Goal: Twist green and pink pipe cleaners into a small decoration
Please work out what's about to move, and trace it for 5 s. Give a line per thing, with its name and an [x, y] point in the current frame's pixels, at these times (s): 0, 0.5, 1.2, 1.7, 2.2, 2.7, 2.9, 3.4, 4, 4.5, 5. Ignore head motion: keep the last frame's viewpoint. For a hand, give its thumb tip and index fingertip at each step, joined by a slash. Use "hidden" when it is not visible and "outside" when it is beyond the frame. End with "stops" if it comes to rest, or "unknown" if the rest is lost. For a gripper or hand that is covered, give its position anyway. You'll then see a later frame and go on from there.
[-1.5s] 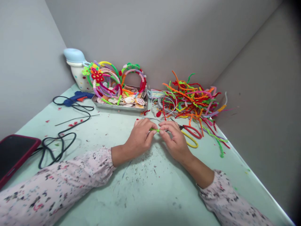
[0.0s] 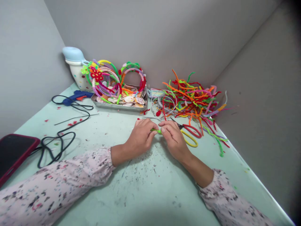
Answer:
right hand: [163, 129]/[161, 134] [165, 128]/[160, 133] [160, 131]/[160, 128] [159, 131]/[161, 129] [158, 132]/[160, 129] [160, 131]/[159, 128] [160, 131]/[159, 128] [160, 131]/[159, 129] [161, 131]/[159, 127] [161, 131]/[160, 130] [162, 131]/[160, 130]

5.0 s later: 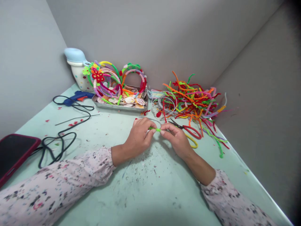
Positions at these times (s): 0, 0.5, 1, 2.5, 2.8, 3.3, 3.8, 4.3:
wire headband partly wrapped in green and red: [158, 130] [158, 130] [161, 121] [156, 124] stops
left hand: [155, 130]/[156, 131] [155, 130]/[156, 131] [145, 117]/[148, 109] [156, 119]/[153, 125] [157, 122]/[154, 128] [157, 125]/[154, 129] [157, 127]/[154, 129] [157, 127]/[157, 125]
right hand: [162, 131]/[161, 131] [162, 131]/[161, 132] [171, 124]/[169, 126] [166, 123]/[162, 122] [165, 125]/[160, 125] stops

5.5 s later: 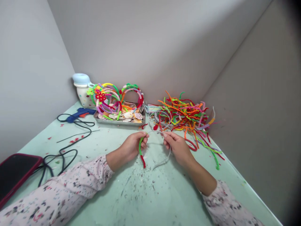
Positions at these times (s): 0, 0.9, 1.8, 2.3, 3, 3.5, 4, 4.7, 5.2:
wire headband partly wrapped in green and red: [150, 139] [148, 132] [149, 133] [149, 135] [149, 135] [149, 134] [149, 134] [150, 139] [149, 135]
tangled bunch of colorful pipe cleaners: [184, 115] [184, 115] [187, 110] [194, 95] [190, 98] [188, 105] [185, 109] [185, 111] [191, 105]
left hand: [147, 135]/[147, 137] [144, 132]/[147, 134] [146, 131]/[149, 135] [147, 132]/[149, 137] [147, 133]/[150, 136] [146, 132]/[150, 135] [146, 134]/[149, 137] [150, 137]/[149, 138] [156, 127]/[149, 129]
right hand: [164, 134]/[161, 135] [175, 126]/[173, 125] [184, 108]/[188, 104] [196, 94]/[201, 89] [192, 99]/[195, 93] [191, 104]/[192, 99] [185, 111]/[187, 107] [190, 110]/[188, 105] [196, 104]/[195, 100]

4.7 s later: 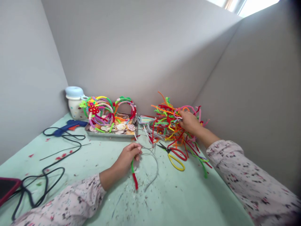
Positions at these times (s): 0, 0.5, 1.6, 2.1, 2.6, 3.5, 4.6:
tangled bunch of colorful pipe cleaners: [175, 121] [180, 115] [194, 101] hidden hidden [170, 121] [166, 122]
bundle of bare gray wire headbands: [150, 131] [152, 130] [158, 122] [163, 125] [146, 109] stops
left hand: [143, 148]/[142, 149] [148, 138]/[142, 140] [156, 106]/[154, 100] [161, 124]/[161, 123] [153, 124]/[152, 124] [151, 120]/[150, 118] unknown
right hand: [180, 120]/[177, 115] [184, 115]/[183, 110] [193, 104]/[195, 101] unknown

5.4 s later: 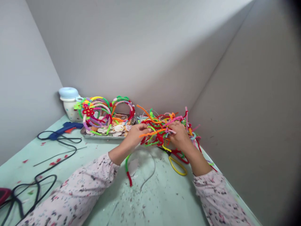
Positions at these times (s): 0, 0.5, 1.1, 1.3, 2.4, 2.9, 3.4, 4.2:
tangled bunch of colorful pipe cleaners: [163, 129] [165, 128] [166, 128] [165, 127] [163, 126] [168, 122] [172, 111] [167, 110]
left hand: [152, 131]/[150, 132] [148, 132]/[147, 133] [144, 131]/[149, 131] [144, 132]/[146, 133] [150, 131]/[148, 134] [154, 127]/[151, 130] [153, 121]/[152, 126] [146, 118]/[145, 116]
right hand: [171, 133]/[164, 129] [175, 132]/[168, 130] [175, 132]/[169, 130] [175, 131]/[168, 128] [171, 131]/[168, 120] [177, 125]/[174, 122] [183, 110]/[176, 103] [174, 107]/[170, 102]

